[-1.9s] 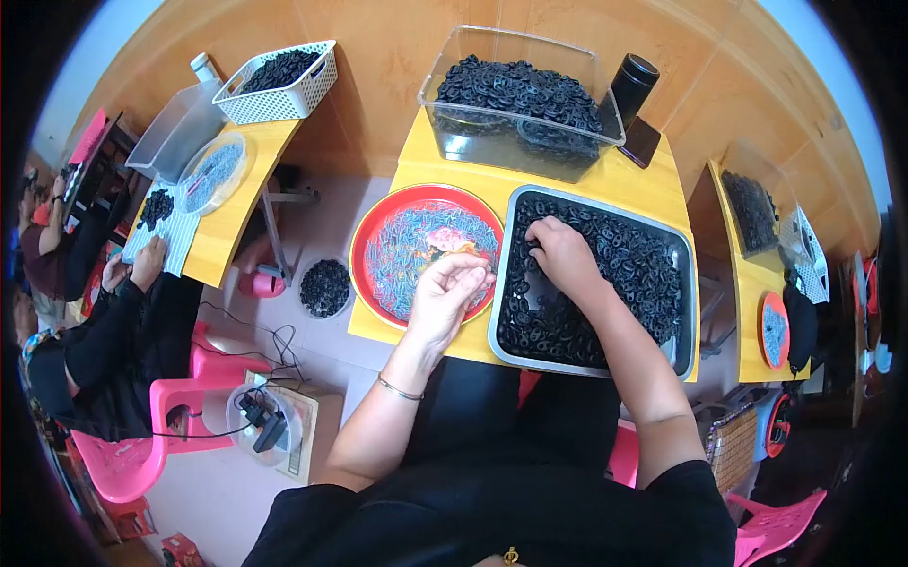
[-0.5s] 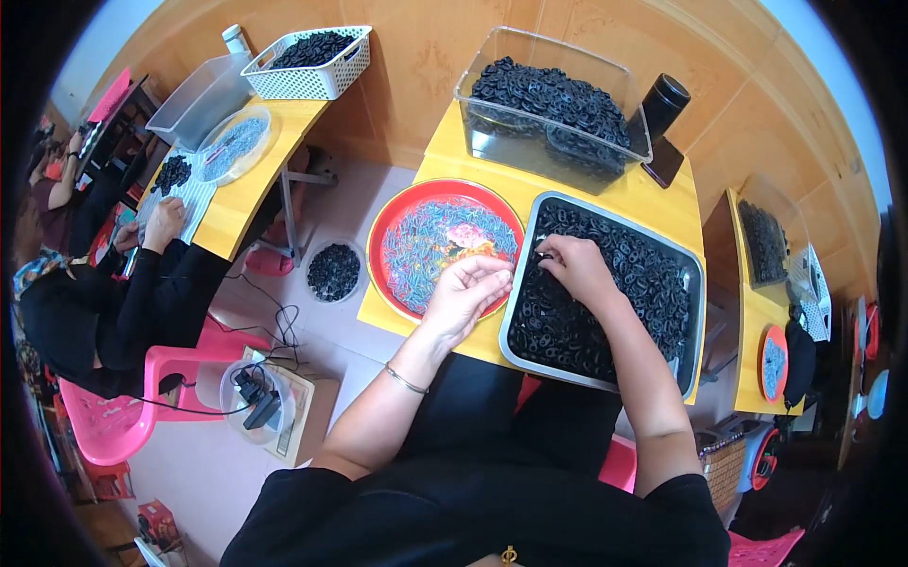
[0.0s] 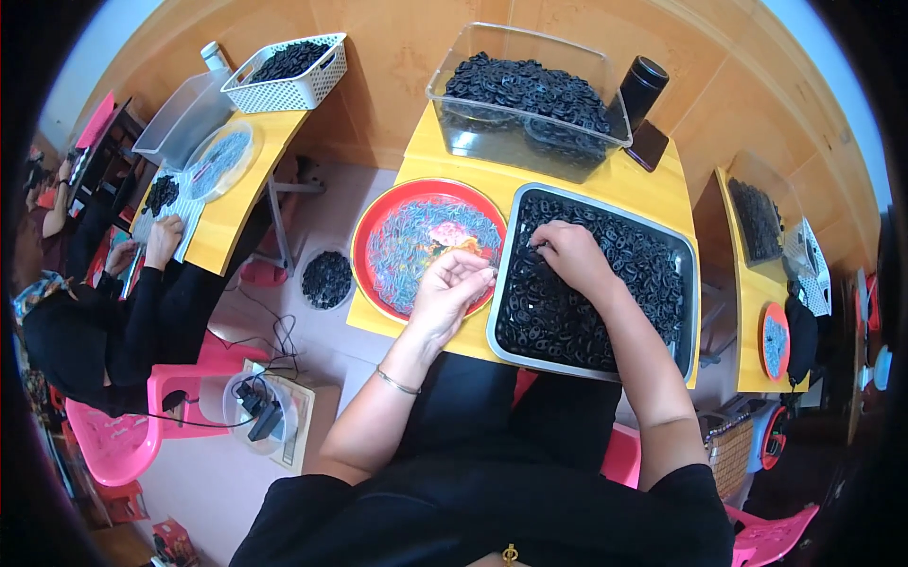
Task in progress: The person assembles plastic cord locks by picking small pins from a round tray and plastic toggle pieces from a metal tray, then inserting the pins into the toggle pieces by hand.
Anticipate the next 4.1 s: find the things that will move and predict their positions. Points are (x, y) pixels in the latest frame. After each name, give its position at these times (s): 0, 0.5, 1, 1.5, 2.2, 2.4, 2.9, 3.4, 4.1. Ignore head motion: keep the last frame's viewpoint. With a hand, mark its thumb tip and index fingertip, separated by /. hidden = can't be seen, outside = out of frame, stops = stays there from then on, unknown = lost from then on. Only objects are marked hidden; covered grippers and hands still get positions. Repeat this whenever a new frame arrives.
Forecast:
small metal pin: (497, 269) (497, 265) (518, 285) (526, 301) hidden hidden hidden hidden hidden
black plastic toggle piece: (536, 248) (525, 257) (523, 286) (530, 302) (580, 265) (579, 271) (591, 271) (572, 281) (553, 297)
left hand: (489, 270)/(488, 259) (491, 268)/(482, 251) (511, 290)/(505, 264) (522, 308)/(525, 275) (538, 272)/(543, 260) (545, 273)/(544, 269) (553, 282)/(557, 269) (524, 278)/(526, 263) (539, 289)/(543, 272)
right hand: (549, 243)/(544, 240) (543, 258)/(539, 251) (534, 288)/(530, 276) (544, 302)/(540, 291) (590, 268)/(587, 254) (586, 275)/(586, 263) (594, 275)/(599, 264) (578, 285)/(578, 274) (564, 300)/(564, 290)

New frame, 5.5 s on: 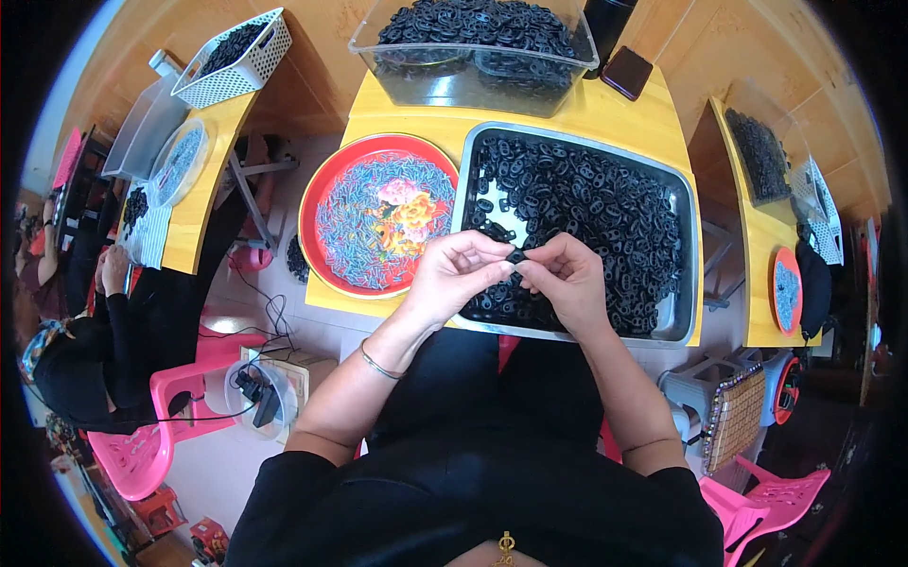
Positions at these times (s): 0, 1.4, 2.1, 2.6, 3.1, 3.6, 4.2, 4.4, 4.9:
small metal pin: hidden hidden hidden hidden hidden (398, 199) (400, 226) stops
left hand: (509, 265)/(512, 246) (466, 14)/(460, 12) (399, 191)/(399, 177) (406, 188)/(406, 182) (404, 192)/(403, 186) (394, 201)/(390, 189) (405, 229)/(394, 208) (408, 233)/(398, 214) (400, 229)/(401, 216)
right hand: (526, 264)/(535, 256) (523, 265)/(523, 242) (520, 265)/(516, 259) (517, 267)/(513, 259) (517, 268)/(513, 260) (512, 268)/(508, 260) (409, 221)/(414, 214) stops

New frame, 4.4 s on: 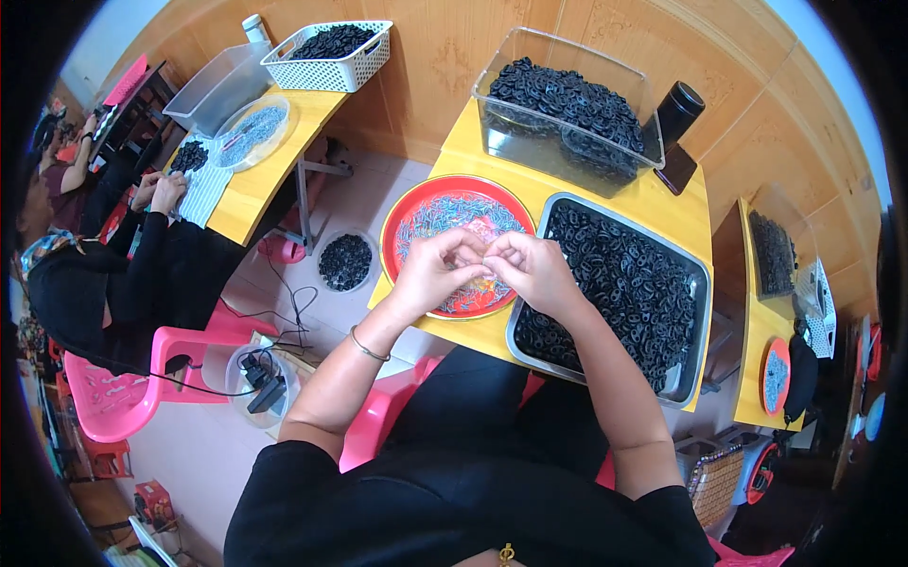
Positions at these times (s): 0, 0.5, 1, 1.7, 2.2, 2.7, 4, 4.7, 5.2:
small metal pin: (485, 261) (483, 258) (490, 258) (520, 267) (541, 273) (574, 276) (566, 286) (567, 291) hidden
black plastic toggle piece: hidden hidden hidden hidden (556, 270) (579, 281) (572, 288) (571, 290) (583, 283)
left hand: (490, 266)/(485, 248) (481, 262)/(485, 250) (490, 266)/(489, 247) (522, 250)/(533, 272) (537, 273)/(541, 269) (572, 273)/(574, 271) (565, 289)/(568, 284) (566, 290)/(566, 289) (565, 291)/(569, 275)
right hand: (495, 259)/(499, 256) (495, 258)/(495, 255) (501, 255)/(498, 253) (582, 258)/(579, 257) (575, 266)/(572, 260) (591, 284)/(594, 275) (577, 296)/(579, 286) (580, 296)/(580, 284) (588, 289)/(588, 274)

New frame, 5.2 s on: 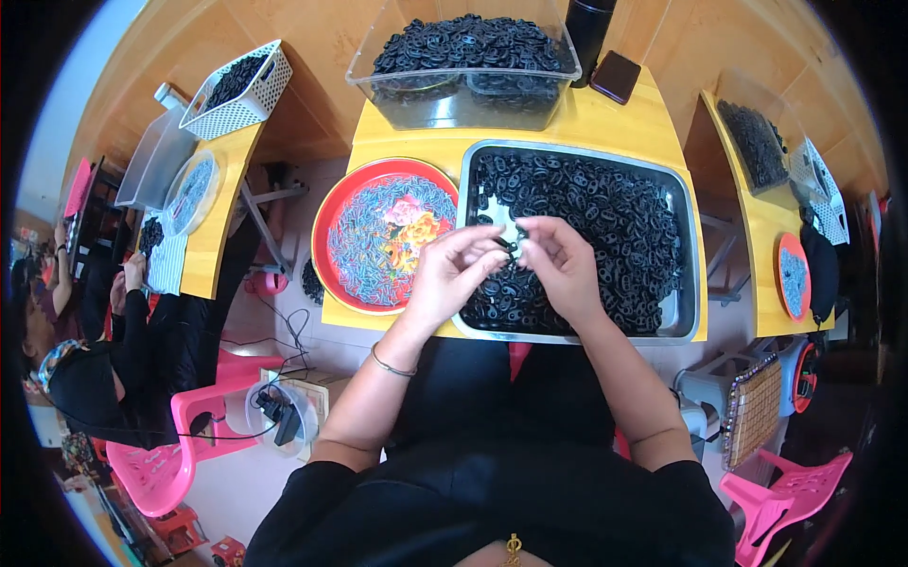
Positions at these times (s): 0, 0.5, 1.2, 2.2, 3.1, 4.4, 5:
black plastic toggle piece: (521, 238) (539, 221) (535, 224) (521, 247) (518, 250) (516, 259) (519, 258)
right hand: (529, 243)/(524, 227) (556, 216)/(549, 207) (547, 227)/(545, 216) (529, 252)/(530, 237) (531, 252)/(531, 241) (529, 259)/(533, 253) (529, 260)/(536, 253)

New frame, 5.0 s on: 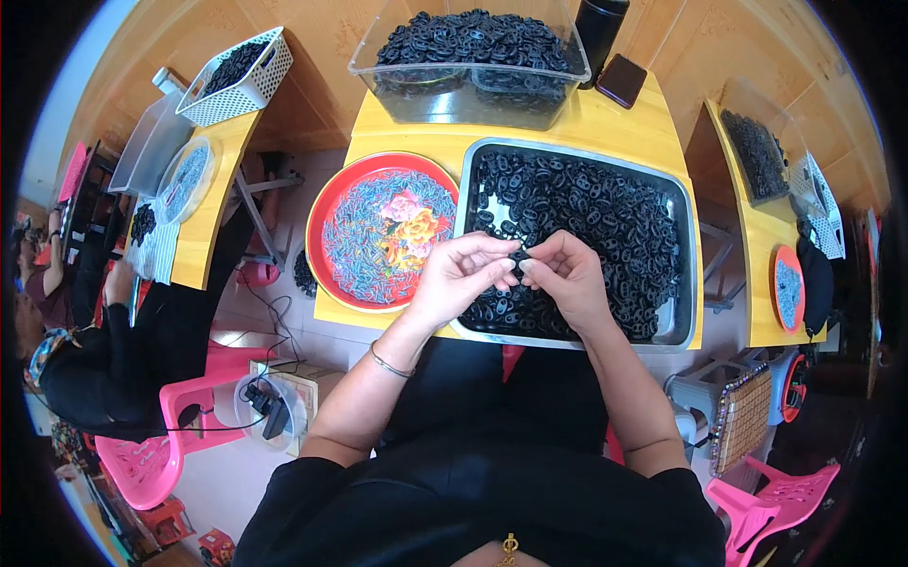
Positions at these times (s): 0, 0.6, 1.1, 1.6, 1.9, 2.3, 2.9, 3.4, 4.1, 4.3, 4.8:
black plastic toggle piece: (519, 259) (512, 275) (514, 272) (501, 98) hidden hidden hidden hidden hidden hidden hidden
black plastic toggle piece: (518, 255) (510, 274) (512, 270) (501, 95) hidden hidden hidden hidden hidden hidden hidden
small metal pin: hidden hidden hidden hidden hidden hidden (419, 208) (483, 226) (501, 251) (501, 253) (503, 262)
left hand: (510, 261)/(521, 242) (507, 265)/(505, 235) (506, 263)/(502, 236) (493, 93)/(493, 85) (434, 94)/(436, 85) (392, 205)/(397, 201) (416, 198)/(412, 196) (478, 227)/(482, 218) (499, 252)/(493, 221) (500, 255)/(493, 220) (504, 263)/(501, 230)
right hand: (530, 262)/(537, 255) (510, 285)/(515, 261) (513, 284)/(514, 261) (524, 263)/(530, 229) (524, 261)/(524, 245) (524, 262)/(522, 253) (523, 249)/(519, 240) (505, 239)/(502, 235) (526, 250)/(522, 234) (520, 259)/(517, 246) (522, 261)/(519, 251)

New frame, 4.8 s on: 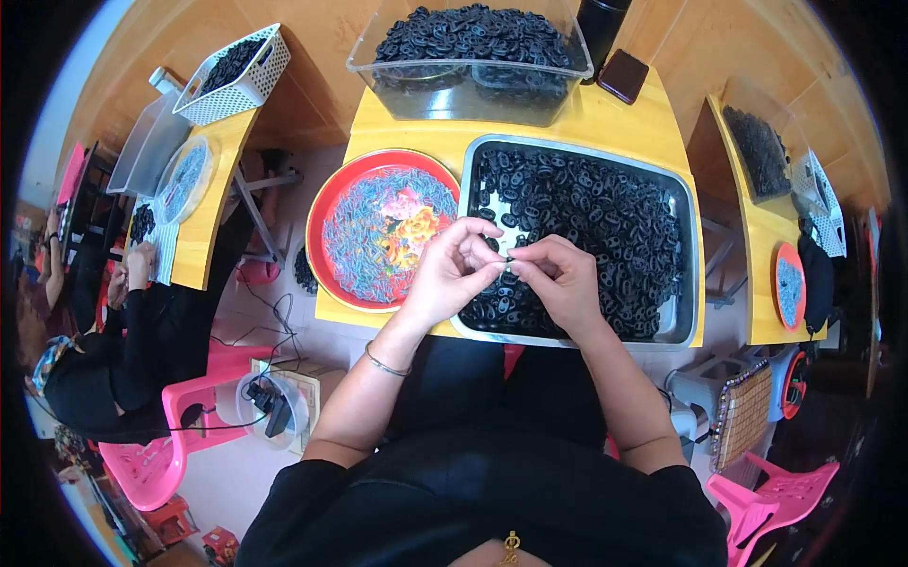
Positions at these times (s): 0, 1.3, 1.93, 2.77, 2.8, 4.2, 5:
black plastic toggle piece: (509, 261) (542, 222) (543, 221) (522, 243) stops
left hand: (506, 263)/(503, 229) (495, 252)/(498, 250) (502, 257)/(497, 258) (506, 243)/(512, 229) (506, 242)/(511, 228) (510, 243)/(511, 240) (516, 253)/(514, 242)
right hand: (524, 260)/(521, 250) (555, 229)/(550, 215) (556, 226)/(550, 213) (531, 250)/(526, 230) (530, 250)/(526, 231) (530, 250)/(530, 239) (532, 247)/(532, 237)

